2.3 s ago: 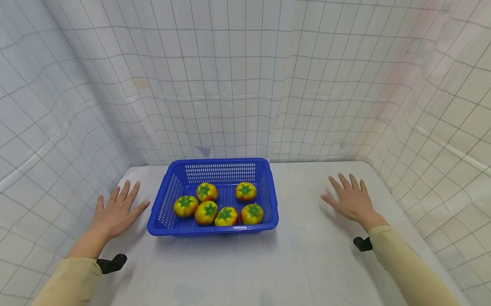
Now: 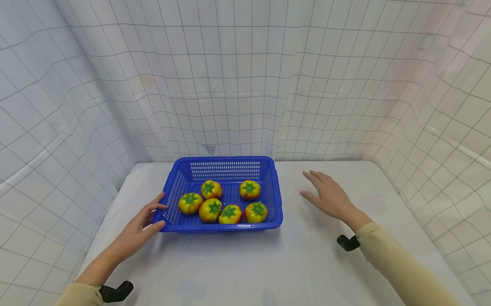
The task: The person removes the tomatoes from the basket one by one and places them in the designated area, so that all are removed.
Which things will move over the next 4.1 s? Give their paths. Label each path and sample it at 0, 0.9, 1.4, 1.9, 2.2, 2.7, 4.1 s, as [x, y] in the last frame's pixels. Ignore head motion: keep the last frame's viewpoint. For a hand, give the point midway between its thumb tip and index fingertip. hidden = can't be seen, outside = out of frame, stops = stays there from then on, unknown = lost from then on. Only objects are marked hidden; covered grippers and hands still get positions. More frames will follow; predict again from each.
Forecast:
right hand: [295, 182] [271, 169] [253, 171] [239, 174] [240, 179] [243, 181] [240, 191]

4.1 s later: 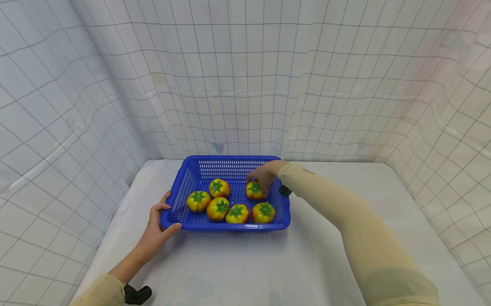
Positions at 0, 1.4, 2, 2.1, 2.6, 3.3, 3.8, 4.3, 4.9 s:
yellow-red tomato with green top: [256, 190] [276, 165] [300, 163] [305, 163] [316, 166] [319, 176] [320, 182] [319, 186] [318, 187]
right hand: [248, 191] [269, 166] [292, 162] [297, 162] [308, 166] [312, 176] [312, 182] [311, 186] [310, 186]

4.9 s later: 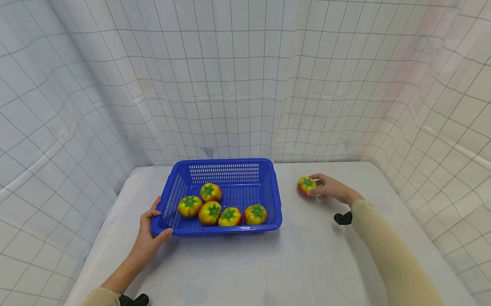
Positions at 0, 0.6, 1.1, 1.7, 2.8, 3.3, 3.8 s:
right hand: [300, 186] [299, 186] [300, 186] [300, 185] [312, 177] [315, 172] [299, 168]

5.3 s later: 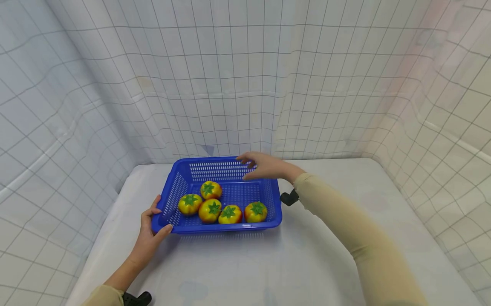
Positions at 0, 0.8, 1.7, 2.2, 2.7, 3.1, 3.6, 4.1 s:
right hand: [232, 170] [213, 179] [204, 189] stops

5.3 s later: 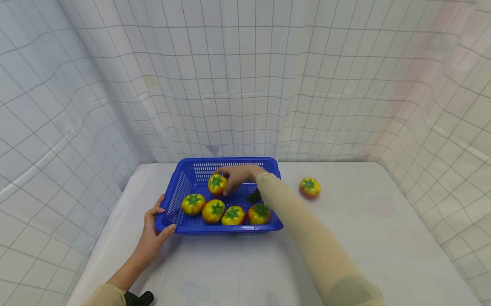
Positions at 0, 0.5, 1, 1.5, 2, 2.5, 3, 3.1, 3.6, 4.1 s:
yellow-red tomato with green top: [218, 184] [222, 178] [237, 167] [264, 157] [290, 159] [313, 164] [330, 171] [332, 172] [337, 179] [337, 185]
right hand: [210, 185] [214, 178] [229, 168] [256, 157] [282, 159] [305, 165] [321, 171] [323, 172] [329, 180] [329, 185]

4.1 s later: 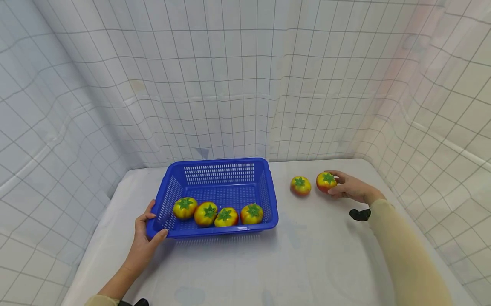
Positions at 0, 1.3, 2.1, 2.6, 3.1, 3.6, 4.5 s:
right hand: [318, 182] [316, 184] [316, 185] [316, 185] [318, 185] [321, 186] [334, 176]

